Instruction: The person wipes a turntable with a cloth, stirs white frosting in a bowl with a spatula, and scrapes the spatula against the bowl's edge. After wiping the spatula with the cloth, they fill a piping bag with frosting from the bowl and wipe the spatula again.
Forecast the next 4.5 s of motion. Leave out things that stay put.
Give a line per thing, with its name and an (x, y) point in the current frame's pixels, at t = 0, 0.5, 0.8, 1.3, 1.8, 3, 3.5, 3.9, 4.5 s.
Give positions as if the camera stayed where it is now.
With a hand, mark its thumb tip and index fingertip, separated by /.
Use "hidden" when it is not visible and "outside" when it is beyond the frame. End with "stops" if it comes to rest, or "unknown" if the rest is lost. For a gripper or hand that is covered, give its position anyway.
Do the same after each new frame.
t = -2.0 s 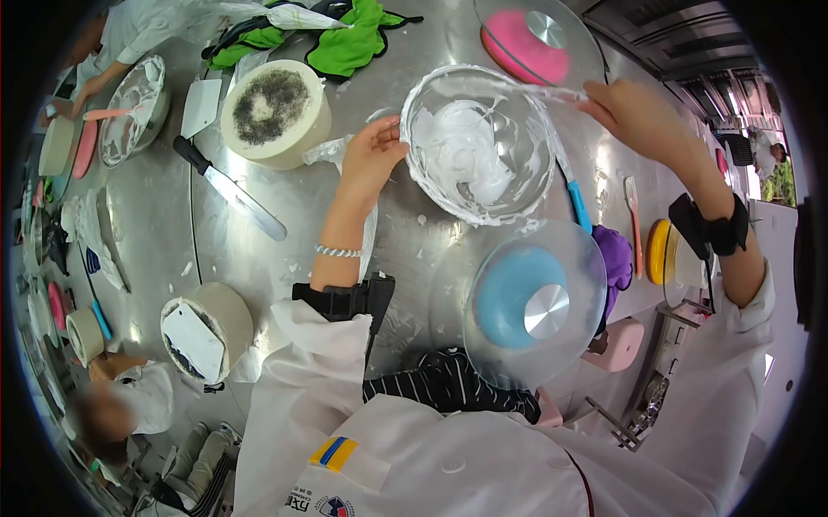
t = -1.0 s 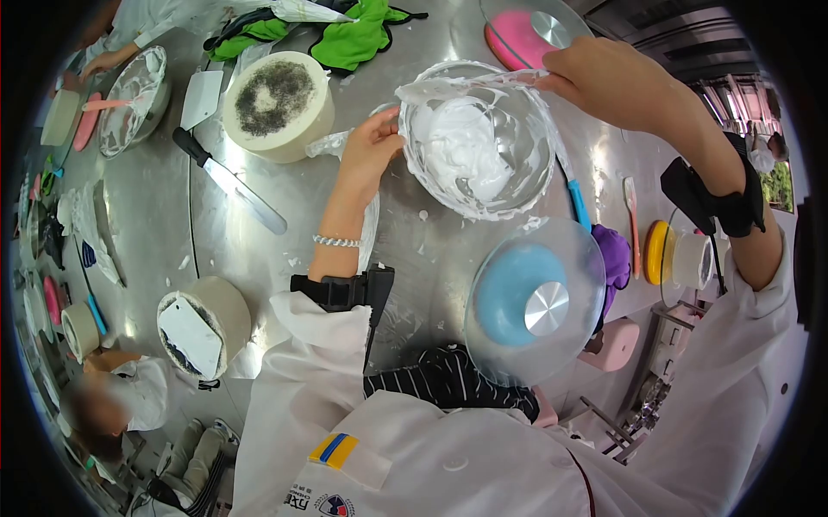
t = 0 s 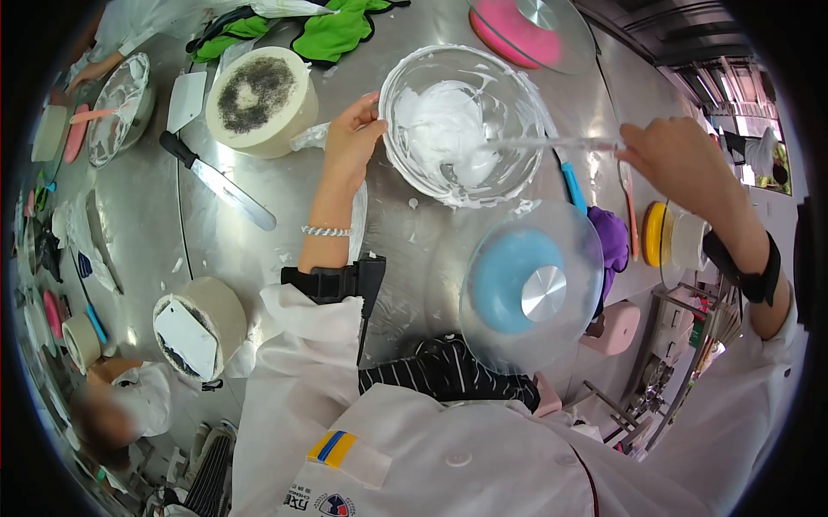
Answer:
metal mixing bowl of white frosting: (463, 125) (462, 137) (462, 137) (451, 150) (445, 154) (452, 150) (442, 137) (448, 146) (441, 152)
frosting-covered spatula with pink handle: (543, 145) (507, 166) (483, 88) (467, 134) (461, 155) (543, 168) (542, 131) (479, 162) (506, 174)
left hand: (387, 124)/(382, 98) (384, 122)/(383, 96) (383, 114)/(387, 91) (375, 112)/(382, 92) (372, 112)/(380, 91) (379, 107)/(384, 85) (371, 100)/(374, 82) (378, 109)/(381, 91) (370, 114)/(373, 95)
right hand: (622, 161)/(640, 153) (552, 156)/(566, 148) (540, 102)/(556, 95) (521, 135)/(537, 130) (522, 148)/(539, 139) (588, 178)/(617, 178) (580, 112)/(605, 109) (533, 147)/(566, 150) (548, 143)/(589, 158)

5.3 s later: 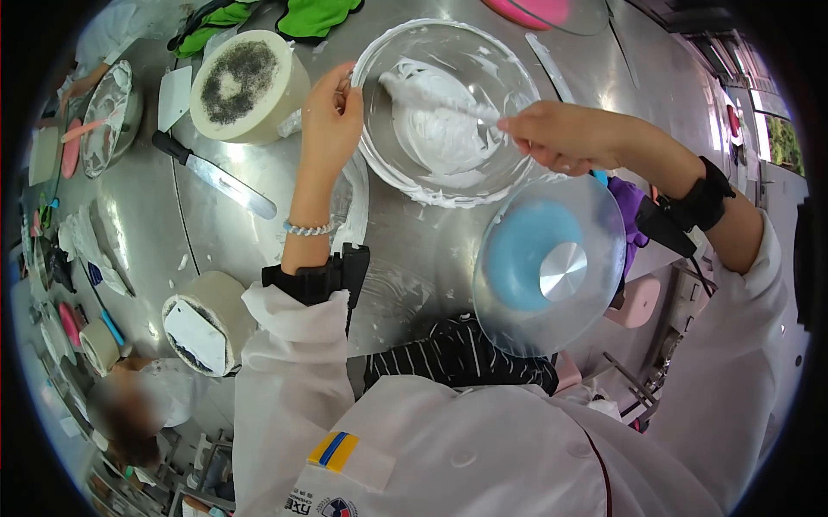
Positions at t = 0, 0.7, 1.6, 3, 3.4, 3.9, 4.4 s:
frosting-covered spatula with pink handle: (466, 110) (541, 108) (543, 148) (539, 163) (585, 117) (564, 112) (510, 125)
left hand: (356, 88)/(356, 69) (361, 121)/(350, 99) (367, 117)/(358, 98) (365, 123)/(353, 102) (368, 121)/(358, 98) (375, 119)/(364, 98) (378, 119)/(366, 100)
right hand: (511, 127)/(546, 156) (590, 155)/(604, 151) (591, 188)/(607, 189) (607, 206)/(625, 202) (639, 181)/(651, 187) (598, 97)/(622, 93) (546, 95)/(589, 93)

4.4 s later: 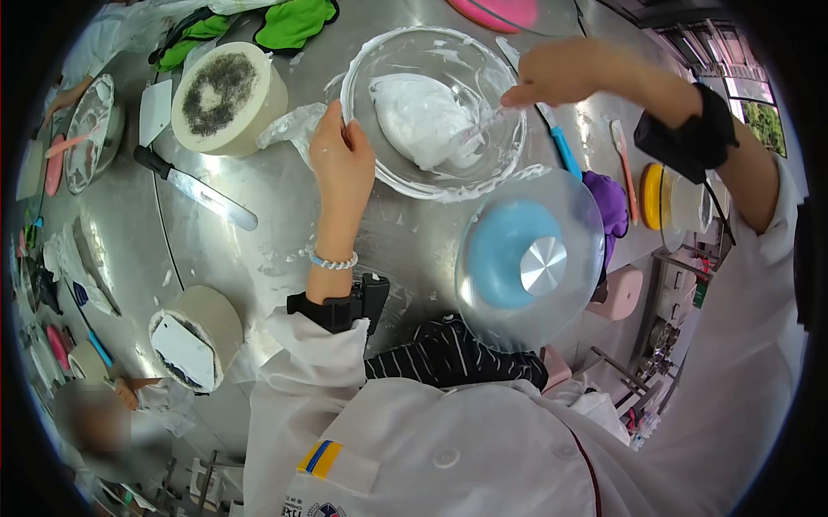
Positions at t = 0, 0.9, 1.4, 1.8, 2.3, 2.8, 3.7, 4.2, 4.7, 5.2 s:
frosting-covered spatula with pink handle: (484, 124) (508, 125) (508, 126) (455, 79) (455, 76) (511, 90) (541, 140) (542, 143) (692, 181) (685, 195)
left hand: (355, 126)/(344, 107) (361, 127)/(347, 110) (360, 132)/(345, 115) (360, 132)/(344, 114) (353, 134)/(338, 116) (351, 137)/(341, 118) (354, 140)/(341, 121) (353, 135)/(342, 115) (340, 189)/(315, 167) (365, 312)/(341, 292)
right hand: (517, 94)/(559, 89) (545, 98)/(575, 92) (541, 97)/(576, 108) (498, 72)/(539, 94) (487, 77)/(512, 98) (577, 116)/(590, 135) (568, 183)/(584, 188) (576, 178)/(588, 184) (687, 251)/(668, 272) (679, 249)/(665, 258)

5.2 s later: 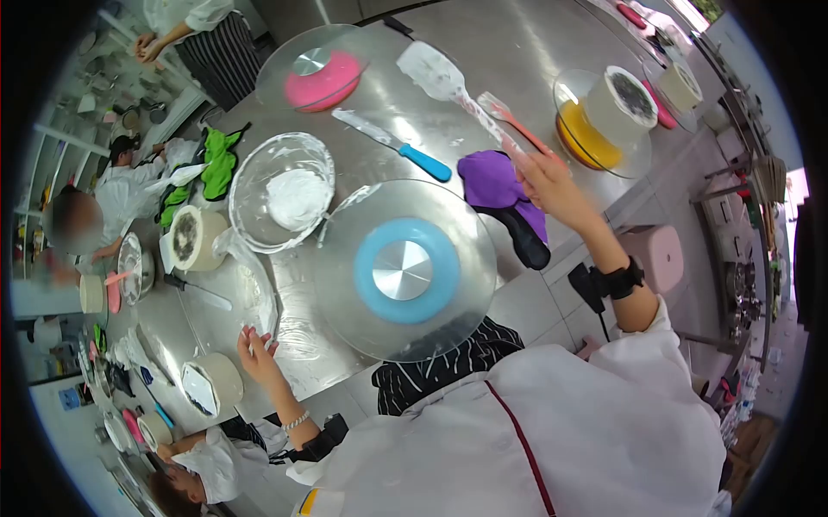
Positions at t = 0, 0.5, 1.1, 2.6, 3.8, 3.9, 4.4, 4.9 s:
frosting-covered spatula with pink handle: (470, 105) (522, 144) (509, 142) (517, 155) (534, 155) (537, 154) (550, 121) (414, 101)
left hand: (252, 333)/(246, 326) (267, 332)/(262, 324) (281, 356)/(272, 349) (291, 346)/(283, 339) (468, 176)/(458, 158) (487, 165)/(470, 151) (514, 184)/(496, 176) (512, 189)/(495, 182)
right hand: (519, 161)/(526, 185) (543, 197)/(550, 194) (545, 194)/(552, 180) (533, 201)/(539, 183) (549, 188)/(554, 179) (555, 191)/(559, 181) (575, 173)/(575, 159) (482, 107)/(469, 92)

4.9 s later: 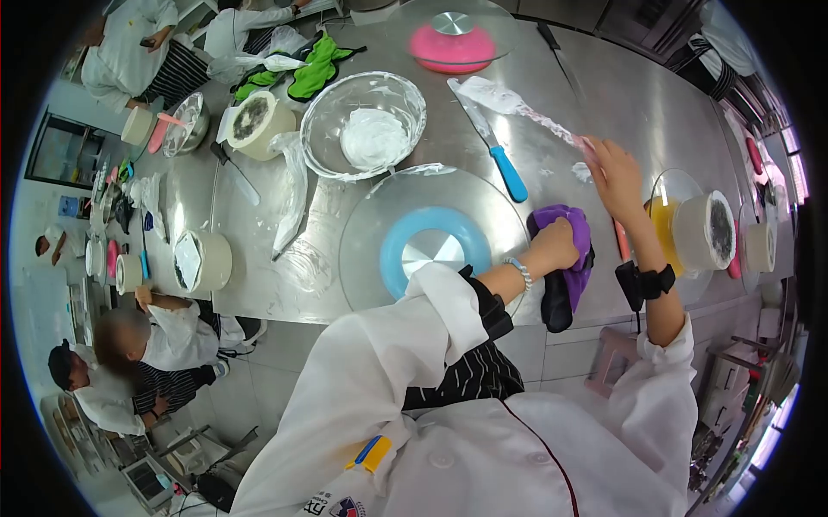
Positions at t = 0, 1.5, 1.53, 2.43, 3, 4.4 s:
frosting-covered spatula with pink handle: (537, 118) (506, 130) (507, 128) (524, 127) stops
purple and black cloth: (567, 252) (566, 251) (566, 251) (577, 257) (589, 234) (638, 245)
left hand: (573, 248)/(562, 232) (562, 256)/(555, 241) (562, 255)/(555, 240) (590, 251)/(595, 244) (596, 205)/(597, 205) (286, 239)/(342, 232)
right hand: (592, 160)/(589, 139) (552, 140)/(543, 128) (554, 139)/(544, 127) (595, 239)/(598, 217) (582, 281)/(599, 254) (667, 219)/(665, 214)

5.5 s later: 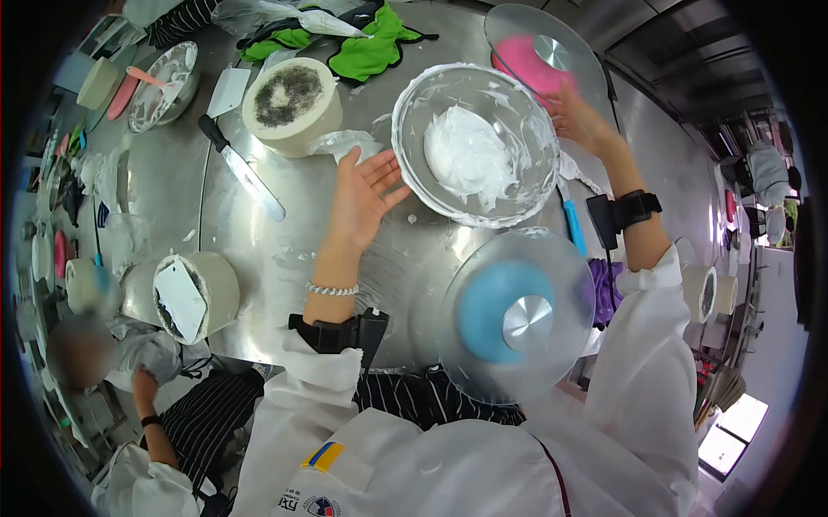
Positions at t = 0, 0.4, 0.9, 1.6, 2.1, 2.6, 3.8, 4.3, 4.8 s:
metal mixing bowl of white frosting: (475, 145) (511, 242) (414, 487) (461, 194) (470, 167) stops
clear piping bag with white frosting: (344, 146) (344, 146) (344, 146) (344, 146) (362, 155) (313, 87) hidden hidden hidden
left hand: (354, 148)/(394, 155) (307, 317)/(362, 271) outside/(349, 503) (351, 241)/(360, 229) (367, 194)/(339, 181) (294, 139)/(286, 191) outside/(584, 46) outside/(588, 57) outside/(613, 63)
right hand: (561, 82)/(537, 98) (669, 145)/(615, 139) (477, 447)/(453, 429) (550, 94)/(530, 98) (545, 110)/(543, 97) (530, 244)/(519, 189) (469, 61)/(466, 45) (468, 74)/(465, 67) (465, 74)/(460, 73)

